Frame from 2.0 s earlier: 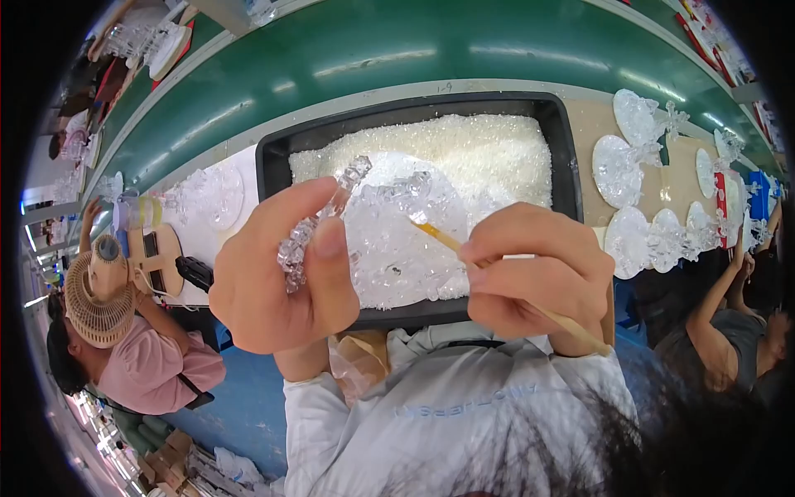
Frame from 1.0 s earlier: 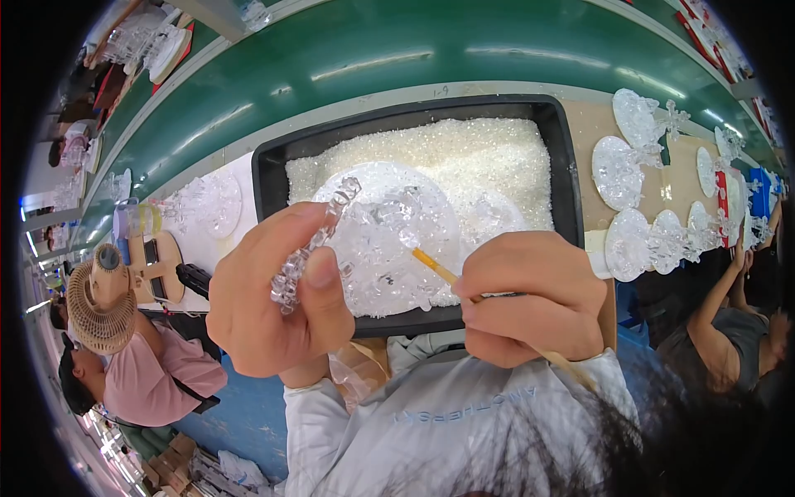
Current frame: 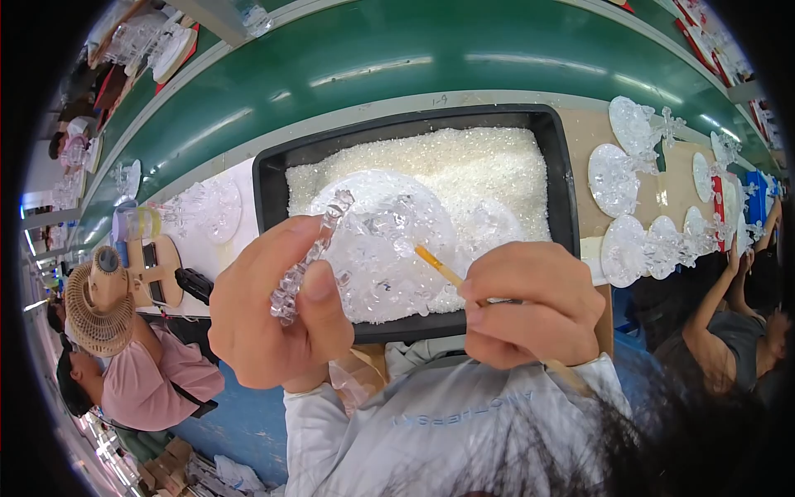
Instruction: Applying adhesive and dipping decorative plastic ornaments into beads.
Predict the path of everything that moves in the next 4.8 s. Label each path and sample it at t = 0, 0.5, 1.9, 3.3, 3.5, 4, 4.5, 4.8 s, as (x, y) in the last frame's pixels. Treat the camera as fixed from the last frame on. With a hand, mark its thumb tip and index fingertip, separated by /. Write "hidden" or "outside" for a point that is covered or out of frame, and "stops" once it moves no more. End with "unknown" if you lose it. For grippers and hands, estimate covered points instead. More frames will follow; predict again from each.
thin wooden brush with gold ferrule: (503, 316) (502, 328) (518, 331) (532, 339) (565, 317) (544, 322) (549, 314) (534, 309)
clear plastic ornament with round base: (369, 248) (360, 245) (353, 247) (351, 252) (362, 255) (366, 265) (371, 273) (375, 284)
left hand: (314, 247)/(296, 228) (286, 238)/(271, 221) (219, 290)/(213, 248) (249, 320)/(218, 264) (281, 357)/(239, 300) (306, 374)/(281, 326) (338, 356)/(325, 347) (374, 370)/(368, 373)
right hand: (465, 305)/(479, 305) (465, 331)/(485, 322) (469, 342)/(507, 329) (496, 375)/(521, 355) (523, 359)/(561, 328) (508, 323)/(524, 317) (515, 331)/(544, 324) (496, 311)/(511, 312)

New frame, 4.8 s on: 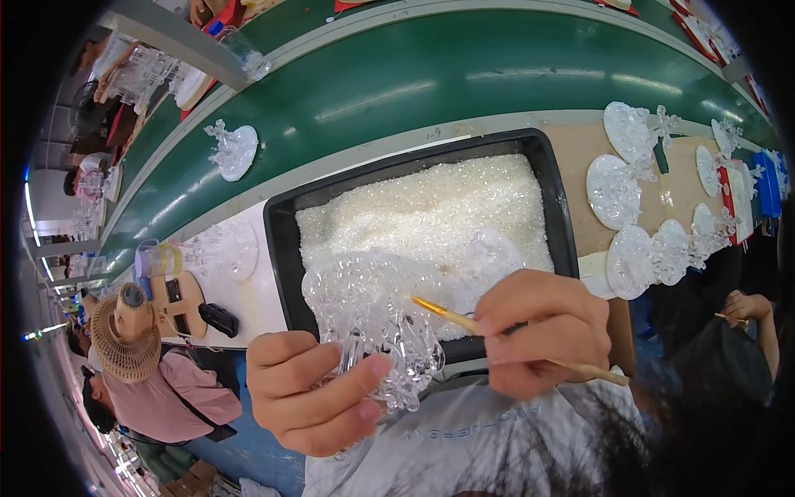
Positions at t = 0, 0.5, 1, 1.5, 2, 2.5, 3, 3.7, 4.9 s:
thin wooden brush with gold ferrule: (519, 340) (510, 345) (490, 348) (486, 345) (500, 348) (498, 352) (496, 357) (503, 356) (458, 331)
clear plastic ornament with round base: (371, 323) (374, 325) (373, 326) (375, 333) (373, 332) (382, 330) (383, 331) (389, 333) (361, 306)
left hand: (373, 398)/(365, 401) (383, 397)/(378, 401) (383, 390)/(381, 400) (387, 395)/(387, 407) (379, 395)/(372, 405) (386, 393)/(379, 397) (382, 395)/(375, 398) (378, 407)/(370, 402) (316, 289)/(292, 256)
right hand: (486, 343)/(494, 345) (476, 348)/(491, 349) (458, 374)/(478, 360) (454, 358)/(471, 347) (467, 354)/(486, 350) (461, 368)/(480, 350) (461, 381)/(480, 355) (476, 354)/(488, 351) (436, 327)/(434, 326)

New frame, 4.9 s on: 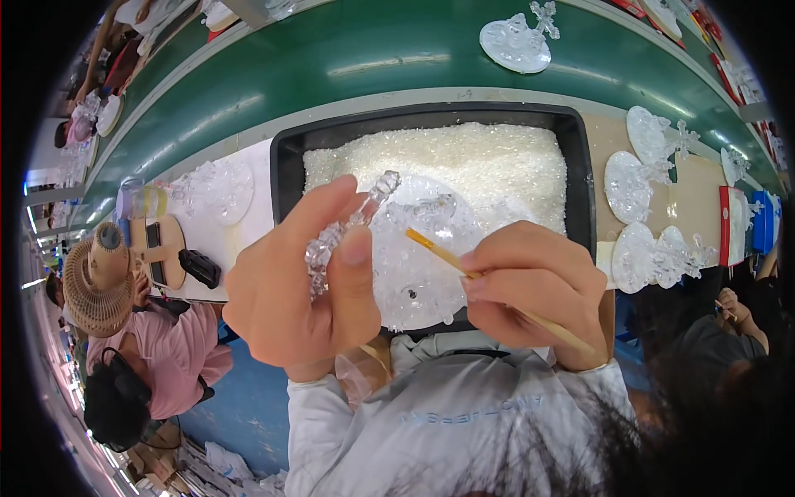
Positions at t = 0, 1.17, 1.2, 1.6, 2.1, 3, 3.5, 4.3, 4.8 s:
thin wooden brush with gold ferrule: (499, 290) (608, 27) (599, 28) outside (567, 179) (446, 223) (426, 211) (473, 278) (467, 261)
clear plastic ornament with round base: (400, 248) (455, 31) stops
clear plastic ornament with round base: (509, 215) (509, 215) (509, 215) (467, 239) (405, 257) (394, 262) (391, 259) (394, 230) (393, 222)
clear plastic ornament with round base: (517, 42) (586, 60) (582, 58) (564, 42) (518, 219) (536, 226) stops
left hand: (357, 217)/(323, 178) (507, 236)/(503, 185) (511, 290)/(508, 240) (441, 274)/(431, 260) (378, 224)/(385, 192) (371, 271)/(366, 209) (374, 272)/(363, 218) (352, 218)/(346, 171) (304, 208)/(349, 176)
right hand: (472, 285)/(478, 281) (601, 29)/(601, 28) (600, 37)/(602, 37) (607, 11)/(608, 3) (535, 192)/(541, 161) (454, 263)/(426, 244) (416, 259)/(420, 224) (456, 258)/(446, 235) (444, 232)/(448, 215)

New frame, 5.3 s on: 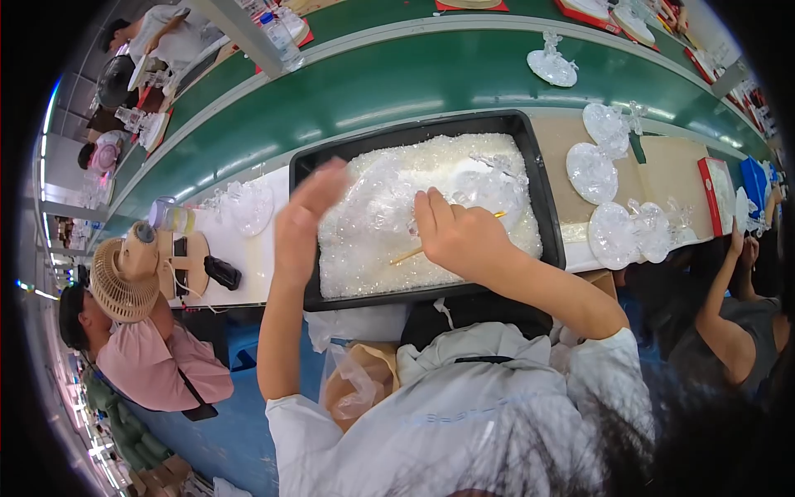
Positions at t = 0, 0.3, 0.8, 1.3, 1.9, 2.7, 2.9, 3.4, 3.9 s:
thin wooden brush with gold ferrule: (447, 239) (446, 242) (448, 237) (449, 244) (450, 245) (361, 156) (392, 119) (492, 217) (459, 249)
clear plastic ornament with round base: (375, 205) (376, 205) (371, 191) (372, 198) (378, 195) (402, 210) (405, 205) (381, 178) (363, 171)
left hand: (301, 208)/(336, 172) (334, 220)/(358, 195) (329, 209)/(341, 174) (332, 235)/(345, 195) (239, 215)/(281, 140) (385, 201)/(384, 160) (392, 171)/(368, 163) (346, 142)/(333, 124) (332, 145)/(319, 124)
right hand: (432, 219)/(430, 196) (433, 213)/(431, 193) (428, 207)/(437, 202) (427, 215)/(438, 214) (430, 208)/(446, 209) (393, 168)/(389, 147) (416, 149)/(396, 132) (537, 239)/(493, 212) (440, 250)/(437, 237)

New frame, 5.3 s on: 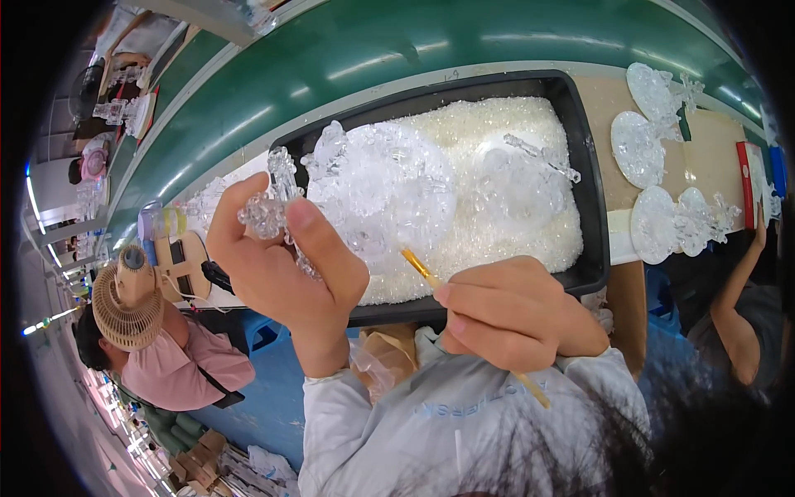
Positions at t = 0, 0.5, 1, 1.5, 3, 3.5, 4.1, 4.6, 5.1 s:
thin wooden brush with gold ferrule: (475, 328) (488, 327) (478, 325) (493, 330) (481, 334) (503, 311) (515, 308) (519, 295) (492, 317)
clear plastic ornament with round base: (366, 194) (365, 190) (372, 194) (377, 198) (384, 204) (384, 207) (388, 211) (388, 214) (386, 218)
left hand: (295, 198)/(248, 175) (288, 209)/(235, 201) (328, 266)/(282, 282) (331, 278)/(316, 271) (341, 282)/(313, 275) (332, 283)/(319, 270) (336, 273)/(314, 257) (335, 273)/(318, 255) (345, 279)/(345, 258)
right hand: (442, 318)/(463, 314) (461, 326)/(485, 323) (444, 322)/(455, 308) (454, 317)/(462, 296) (441, 324)/(453, 303) (450, 314)/(485, 293) (461, 308)/(487, 286) (462, 293)/(479, 275) (457, 310)/(460, 290)

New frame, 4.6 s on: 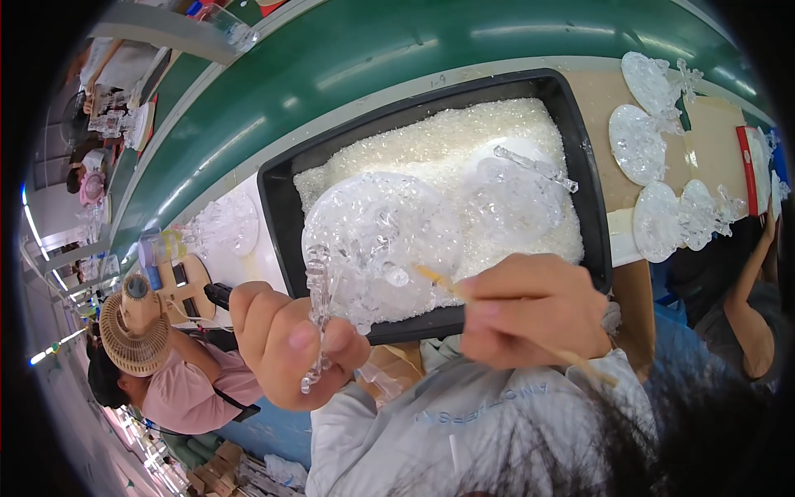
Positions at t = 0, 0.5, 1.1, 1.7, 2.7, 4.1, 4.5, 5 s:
thin wooden brush with gold ferrule: (513, 324) (487, 346) (509, 326) (536, 316) (514, 325) (491, 321) (489, 311) (512, 315)
clear plastic ornament with round base: (373, 252) (372, 254) (373, 255) (375, 258) (376, 262) (380, 271) (378, 278) (384, 277)
left hand: (328, 310)/(302, 311) (339, 313)/(331, 306) (333, 310)/(322, 303) (329, 312)/(310, 309) (324, 316)/(277, 310) (336, 303)/(303, 291) (322, 293)/(294, 267) (321, 287)/(284, 260)
right hand: (456, 321)/(470, 308) (451, 338)/(452, 323) (462, 309)/(473, 310) (480, 311)/(493, 303) (467, 328)/(481, 313) (446, 289)/(460, 287) (446, 286)/(450, 284) (468, 284)/(476, 285)

